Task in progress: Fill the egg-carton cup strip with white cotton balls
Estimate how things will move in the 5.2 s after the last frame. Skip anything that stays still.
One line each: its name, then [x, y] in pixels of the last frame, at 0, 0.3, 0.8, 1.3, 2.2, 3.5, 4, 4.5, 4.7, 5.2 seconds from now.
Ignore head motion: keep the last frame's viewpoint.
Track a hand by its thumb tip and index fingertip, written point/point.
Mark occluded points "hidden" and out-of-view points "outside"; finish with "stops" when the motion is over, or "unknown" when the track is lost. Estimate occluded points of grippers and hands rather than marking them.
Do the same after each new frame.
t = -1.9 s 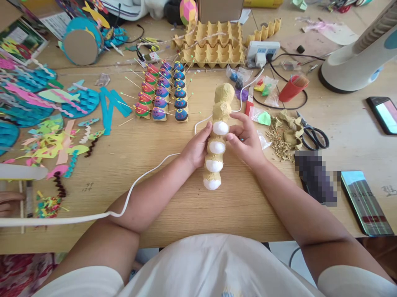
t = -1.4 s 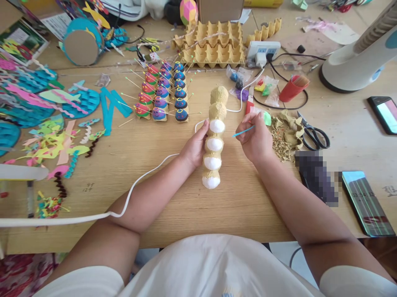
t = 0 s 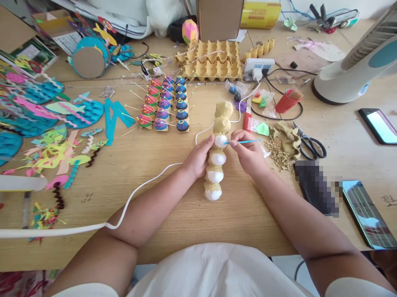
egg-carton cup strip with white filling: [218, 151] [219, 152] [218, 153] [219, 153] [220, 155] [224, 160] stops
left hand: [216, 130]/[220, 141] [217, 132]/[220, 143] [217, 132]/[219, 142] [219, 132]/[221, 143] [221, 134]/[223, 144] [228, 142]/[225, 150] [227, 141]/[224, 151] stops
right hand: [229, 141]/[234, 145] [226, 139]/[233, 144] [230, 141]/[237, 145] [226, 142]/[235, 144] [228, 140]/[238, 145] [227, 141]/[242, 146] stops

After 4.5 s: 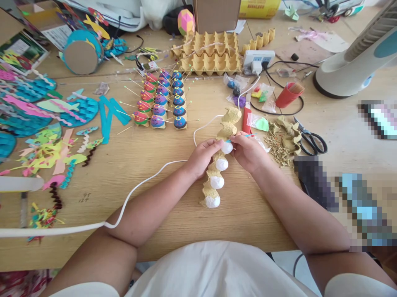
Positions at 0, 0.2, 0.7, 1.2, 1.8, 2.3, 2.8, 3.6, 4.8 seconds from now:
egg-carton cup strip with white filling: [221, 158] [222, 157] [220, 155] [215, 144] [218, 145] [216, 149] [217, 148] [221, 148] [224, 146]
thin blue sculpting tool: [243, 137] [243, 137] [243, 137] [245, 134] [244, 146] [241, 147] [242, 146] [245, 146] [249, 144]
left hand: [226, 137]/[222, 147] [226, 137]/[222, 147] [223, 136]/[221, 145] [209, 124]/[215, 133] [210, 128]/[216, 136] [212, 128]/[216, 137] [213, 129]/[217, 136] [216, 127]/[223, 137] [222, 137]/[218, 144]
right hand: [227, 137]/[241, 142] [228, 136]/[238, 140] [229, 135]/[240, 140] [238, 119]/[233, 131] [225, 138]/[227, 144] [221, 141]/[226, 146] [225, 138]/[224, 143] [226, 137]/[225, 140] [227, 132]/[228, 140]

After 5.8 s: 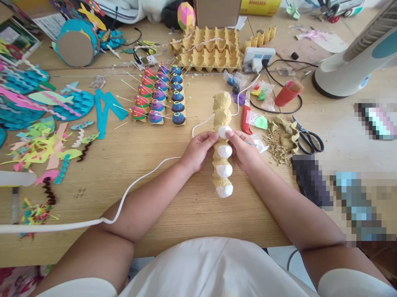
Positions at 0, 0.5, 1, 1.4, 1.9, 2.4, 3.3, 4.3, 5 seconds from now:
right hand: [226, 129]/[227, 140] [231, 130]/[227, 140] [226, 131]/[227, 138] [225, 134]/[226, 138] [221, 138]/[224, 138] [224, 138]/[223, 137] [230, 131]/[225, 138] [224, 132]/[221, 141] [222, 135]/[223, 141]

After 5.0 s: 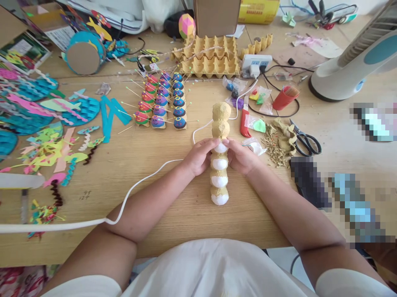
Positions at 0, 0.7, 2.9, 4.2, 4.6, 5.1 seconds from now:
thin blue sculpting tool: hidden hidden [236, 144] [272, 142] [254, 149] [239, 159]
small clear bag of white clay: [255, 147] [255, 147] [255, 147] [263, 136] [234, 141] [222, 154]
left hand: [222, 137]/[220, 144] [221, 132]/[220, 143] [194, 119]/[203, 131] [203, 133]/[201, 134] [210, 139]/[210, 137] [222, 155]/[219, 147]
right hand: [221, 138]/[223, 145] [218, 138]/[218, 141] [225, 145]/[227, 141] [259, 134]/[263, 133] [235, 138]/[239, 142] [222, 156]/[228, 156]

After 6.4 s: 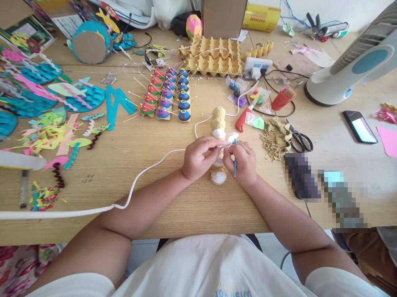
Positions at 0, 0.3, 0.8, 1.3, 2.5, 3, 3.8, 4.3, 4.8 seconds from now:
thin blue sculpting tool: [235, 158] [248, 155] [241, 149] [242, 150] [244, 149] [246, 152] [245, 158] [246, 150] [247, 154]
small clear bag of white clay: [230, 141] [227, 141] [227, 140] [228, 142] [231, 142] [233, 146] [230, 150] [230, 146] [233, 150]
left hand: [221, 145]/[224, 144] [218, 142]/[218, 137] [216, 140]/[217, 134] [222, 144]/[222, 142] [225, 148]/[226, 138] [227, 146]/[228, 141] [232, 152]/[232, 146] [226, 150]/[228, 139] [229, 153]/[228, 146]
right hand: [225, 150]/[227, 158] [224, 150]/[233, 145] [221, 150]/[226, 135] [224, 148]/[226, 137] [226, 148]/[226, 135] [226, 150]/[225, 140] [230, 151]/[222, 144] [233, 146]/[230, 144] [230, 148]/[231, 150]

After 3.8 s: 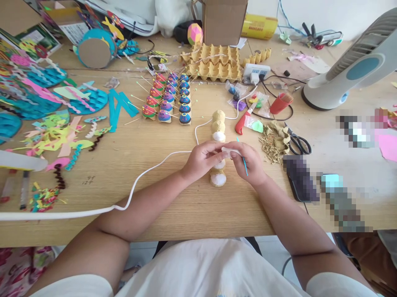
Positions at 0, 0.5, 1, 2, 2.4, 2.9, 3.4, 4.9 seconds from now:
thin blue sculpting tool: [244, 160] [245, 153] [246, 156] [248, 158] [248, 162] [253, 159] hidden [244, 159]
small clear bag of white clay: [230, 153] [229, 148] [232, 152] [234, 153] [234, 154] [234, 150] [242, 141] [233, 150]
small piece of white clay: hidden hidden hidden hidden hidden [221, 153] [210, 134] hidden
left hand: [231, 155]/[231, 149] [226, 152]/[228, 142] [228, 156]/[227, 149] [229, 158]/[228, 148] [226, 158]/[227, 153] [222, 152]/[221, 151] [206, 135]/[209, 134] [225, 152]/[220, 132]
right hand: [230, 153]/[221, 146] [232, 148]/[229, 146] [229, 151]/[231, 153] [230, 151]/[229, 154] [231, 149]/[232, 162] [241, 137]/[238, 157] [251, 131]/[246, 145] [228, 148]/[228, 152]

